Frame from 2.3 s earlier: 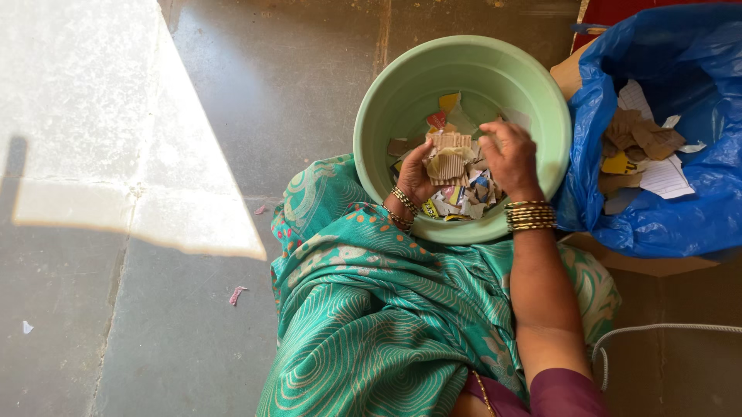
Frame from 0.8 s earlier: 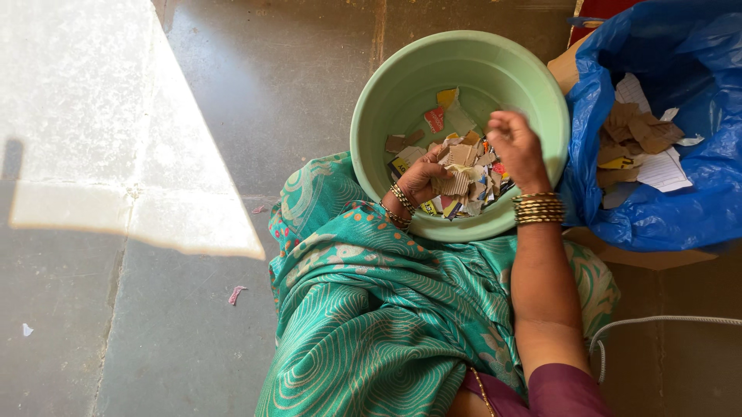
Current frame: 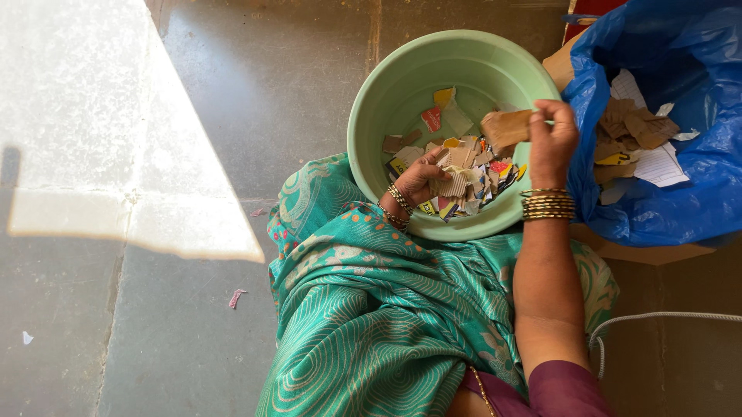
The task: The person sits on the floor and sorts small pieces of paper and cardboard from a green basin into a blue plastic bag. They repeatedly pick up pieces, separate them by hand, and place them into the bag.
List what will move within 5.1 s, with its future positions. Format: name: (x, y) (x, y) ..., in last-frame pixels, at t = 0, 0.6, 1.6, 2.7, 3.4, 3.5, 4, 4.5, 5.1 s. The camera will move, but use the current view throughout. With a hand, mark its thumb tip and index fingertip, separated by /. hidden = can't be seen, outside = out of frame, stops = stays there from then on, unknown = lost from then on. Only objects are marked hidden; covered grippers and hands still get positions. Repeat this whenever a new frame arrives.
small bunch of cardboard scraps: (454, 174) (443, 160) (438, 159) (432, 152) (441, 155) (442, 161) (445, 161) (435, 159) (435, 161)
brown cardboard piece: (507, 127) (605, 165) (605, 165) (605, 165) (605, 165) (605, 165) (605, 165) (605, 165) hidden
pale yellow paper scrap: (460, 174) (451, 153) (443, 160) (637, 151) hidden hidden hidden hidden hidden
ribbed cardboard piece: (452, 183) (443, 168) (443, 170) (434, 156) (640, 160) stops
small corrugated cardboard piece: hidden hidden hidden hidden (444, 153) (445, 160) (450, 158) (455, 158) (620, 150)
left hand: (446, 176)/(460, 147) (434, 156)/(445, 141) (414, 135)/(445, 137) (412, 136)/(437, 133) (436, 168)/(445, 141) (438, 172)/(450, 147) (438, 172)/(450, 148) (424, 147)/(439, 142) (418, 142)/(439, 140)
right hand: (537, 117)/(537, 106) (493, 131)/(492, 124) (449, 159)/(453, 150) (449, 158)/(443, 148) (459, 163)/(460, 139) (447, 178)/(445, 142) (454, 178)/(454, 135) (472, 152)/(470, 137) (454, 166)/(454, 146)

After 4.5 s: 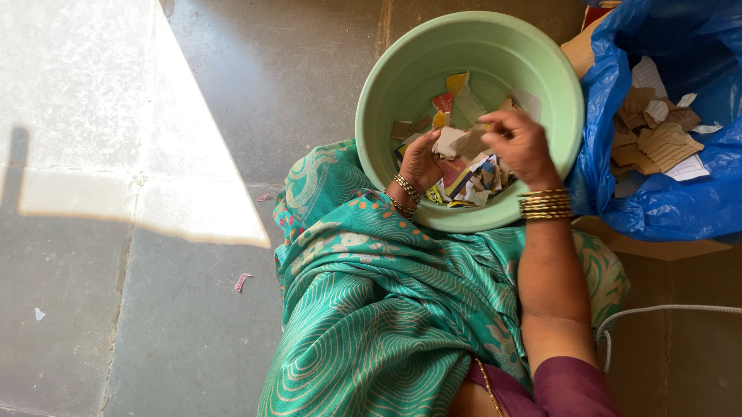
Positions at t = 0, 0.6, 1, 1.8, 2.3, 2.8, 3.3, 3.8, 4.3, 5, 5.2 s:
small corrugated cardboard piece: (470, 144) (648, 137) (648, 137) (648, 137) (648, 137) (648, 137) (648, 137) hidden hidden hidden hidden
off-white cardboard piece: (449, 141) (452, 143) (453, 145) (604, 80) (693, 138) stops
yellow cardboard scrap: (439, 120) (439, 121) (447, 123) (445, 135) (457, 142) (660, 112) (648, 157) stops
tan cardboard piece: hidden hidden hidden (467, 151) (467, 151) (467, 151) (470, 137) hidden hidden hidden hidden
left hand: (437, 132)/(453, 126) (431, 126)/(452, 124) (427, 123)/(455, 123) (440, 140)/(455, 128) (456, 157)/(464, 144) (450, 147)/(461, 133) (442, 143)/(459, 127) (434, 124)/(434, 107) (422, 114)/(411, 96) (424, 116)/(414, 106) (421, 116)/(411, 105)
right hand: (487, 137)/(485, 122) (467, 152)/(468, 131) (455, 162)/(452, 136) (619, 97)/(619, 81) (477, 139)/(481, 113) (654, 106)/(707, 90) (483, 138)/(488, 105) (583, 113)/(603, 92) (461, 179)/(457, 159) (423, 188)/(423, 165) (427, 184)/(425, 167)

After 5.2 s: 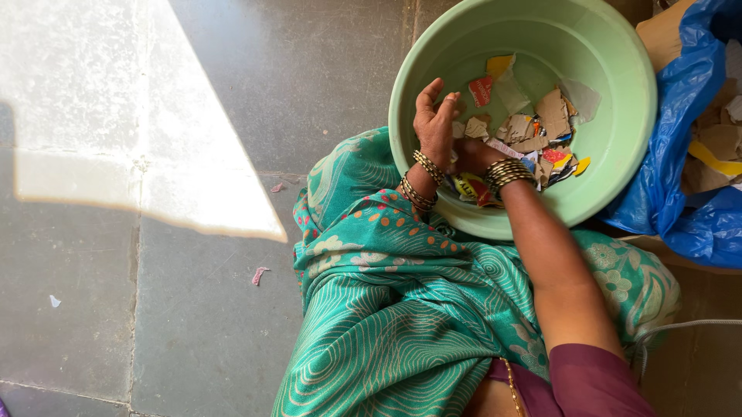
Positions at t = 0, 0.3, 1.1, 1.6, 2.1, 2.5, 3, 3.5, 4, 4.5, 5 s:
long yellow printed strip: (466, 188) (511, 121) (464, 93) (497, 113) (492, 101) (502, 97) (504, 102) (514, 107) (692, 73) (717, 101) (717, 101)
grey-white paper scrap: hidden hidden (501, 131) (504, 131) (489, 127) (488, 122) (507, 124) outside hidden hidden hidden
left hand: (450, 97)/(439, 83) (459, 95)/(451, 81) (453, 95)/(451, 97) (481, 117)/(493, 110) (488, 129)/(485, 118) (483, 135)/(486, 119) (483, 141)/(482, 132) (489, 143)/(492, 131) (489, 152)/(499, 144) (481, 137)/(477, 121) (478, 129)/(451, 98)
right hand: (451, 173)/(449, 153) (502, 133)/(501, 116) (520, 123)/(523, 108) (518, 120)/(522, 108) (537, 105)/(535, 102) (668, 93)/(689, 74) (535, 117)/(535, 114) (675, 90)/(702, 78) (735, 114)/outside (730, 131)/outside (522, 155)/(549, 138)

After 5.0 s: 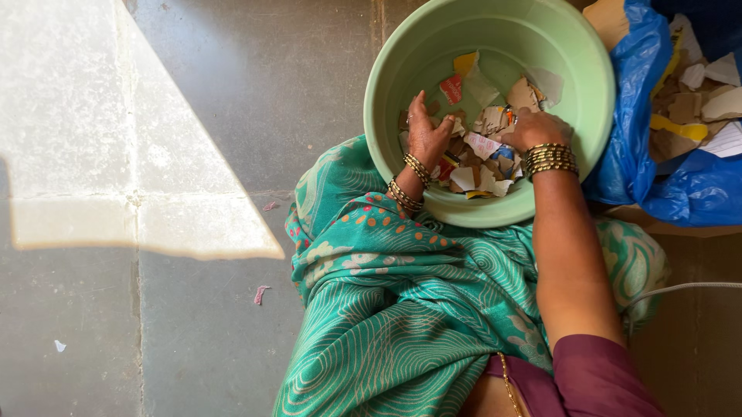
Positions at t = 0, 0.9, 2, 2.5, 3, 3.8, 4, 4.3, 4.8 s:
large bunch of paper and cardboard scraps: (481, 151) (468, 140) (457, 164) (477, 125) (494, 101) (474, 96) stops
large torn corrugated cardboard piece: hidden hidden hidden hidden (486, 124) (470, 107) (476, 117) (479, 125) (499, 106)
white paper scrap with writing: hidden hidden hidden (494, 167) (488, 163) (479, 152) (483, 162) (477, 161) (474, 150)
left hand: (451, 117)/(421, 91) (457, 115)/(430, 94) (450, 108)/(427, 88) (441, 104)/(422, 88) (476, 120)/(486, 96) (480, 116)/(486, 95) (474, 108)/(487, 98) (449, 95)/(477, 94) (470, 117)/(477, 106)
right hand: (498, 137)/(523, 117) (453, 144)/(490, 110) (457, 168)/(452, 154) (488, 133)/(494, 102) (505, 121)/(508, 81) (493, 122)/(501, 83) (475, 141)/(488, 89) (478, 128)/(496, 102) (513, 105)/(531, 84)

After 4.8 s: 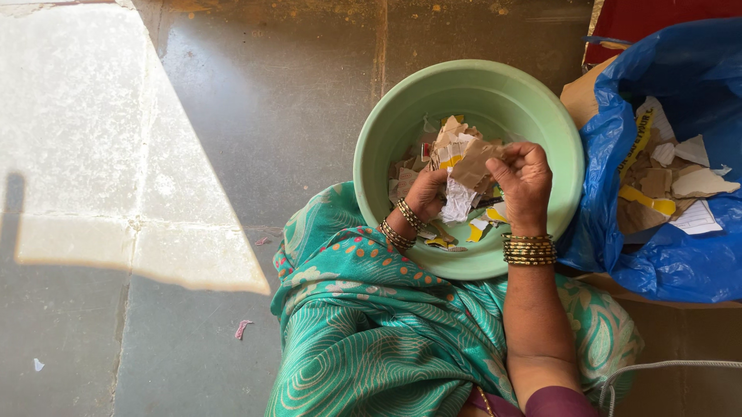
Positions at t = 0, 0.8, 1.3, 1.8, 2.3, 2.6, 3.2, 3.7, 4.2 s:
large torn corrugated cardboard piece: (477, 163) (477, 153) (491, 157) (675, 171) (672, 181) stops
white paper scrap with writing: (458, 200) (461, 200) (462, 198) (456, 187) (442, 181) (446, 188) (667, 170) (597, 183) (597, 183)
blue scrap: hidden hidden hidden (489, 158) (482, 156) (478, 154) (480, 153) (480, 147) (474, 150)
left hand: (455, 171)/(463, 161) (460, 177)/(470, 167) (462, 173)/(471, 167) (452, 163)/(461, 157) (449, 159)/(458, 156) (449, 159)/(451, 149) (452, 156)/(459, 150) stops
right hand: (490, 164)/(505, 147) (493, 158)/(500, 142) (484, 160)/(491, 141) (645, 164)/(710, 146) (450, 189)/(453, 157) (458, 181)/(459, 171) (688, 166)/(715, 159) (455, 180)/(466, 152) (481, 165)/(486, 152)

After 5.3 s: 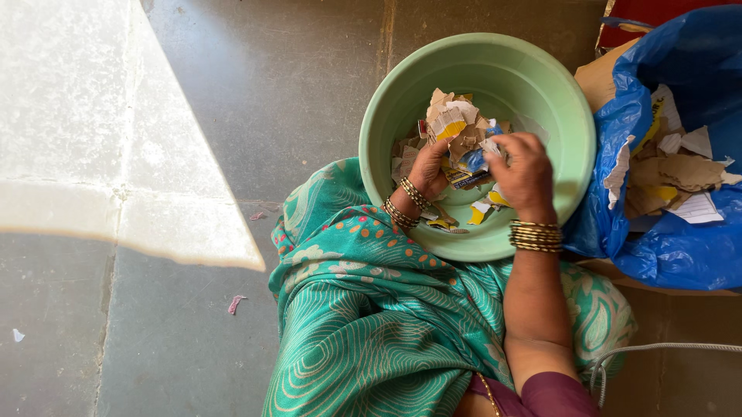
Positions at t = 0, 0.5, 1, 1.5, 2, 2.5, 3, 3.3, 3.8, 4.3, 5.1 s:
blue scrap: (475, 159) (477, 157) (475, 143) (484, 147) (484, 149) (504, 153) (603, 150) (695, 129) (670, 126) stops
right hand: (495, 155)/(499, 140) (505, 142)/(507, 136) (478, 148)/(484, 142) (651, 149)/(694, 138) (488, 151)/(501, 131) (514, 138)/(522, 134) (627, 136)/(633, 139) (643, 164)/(660, 142) (472, 160)/(469, 139) (466, 168)/(477, 130) (507, 144)/(501, 132)

